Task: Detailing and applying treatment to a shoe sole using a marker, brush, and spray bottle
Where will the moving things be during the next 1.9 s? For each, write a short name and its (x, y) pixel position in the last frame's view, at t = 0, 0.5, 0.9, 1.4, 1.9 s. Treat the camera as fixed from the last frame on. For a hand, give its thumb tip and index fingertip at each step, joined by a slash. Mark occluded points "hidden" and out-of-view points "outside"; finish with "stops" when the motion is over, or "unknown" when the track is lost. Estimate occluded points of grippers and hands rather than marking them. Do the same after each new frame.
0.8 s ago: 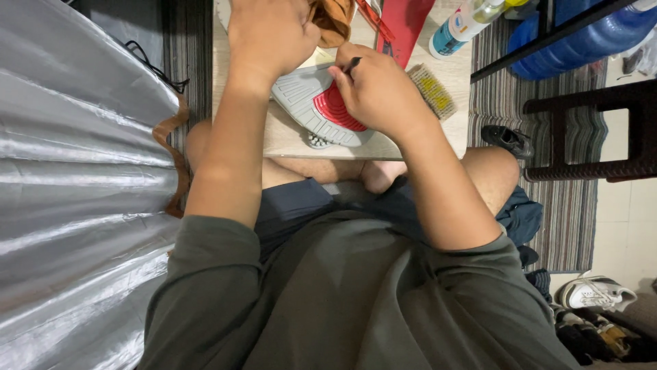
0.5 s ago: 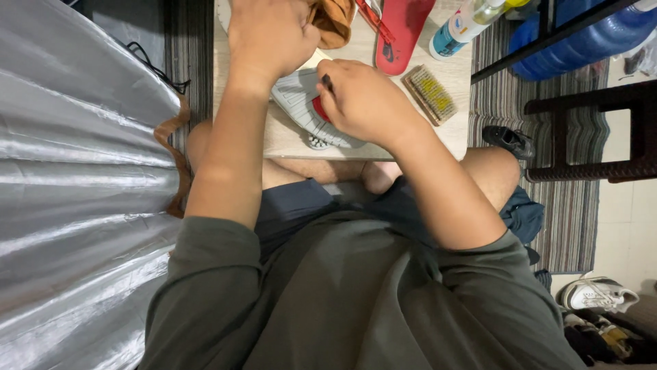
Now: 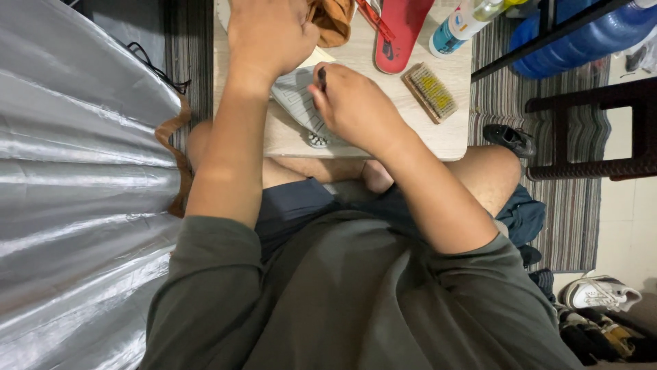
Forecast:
black marker pen: (322, 78) (338, 74) (348, 73) (366, 46) (332, 64)
right hand: (312, 90)/(321, 90) (323, 84)/(337, 85) (334, 75)/(344, 76) (341, 62)/(354, 63) (325, 80)/(332, 79)

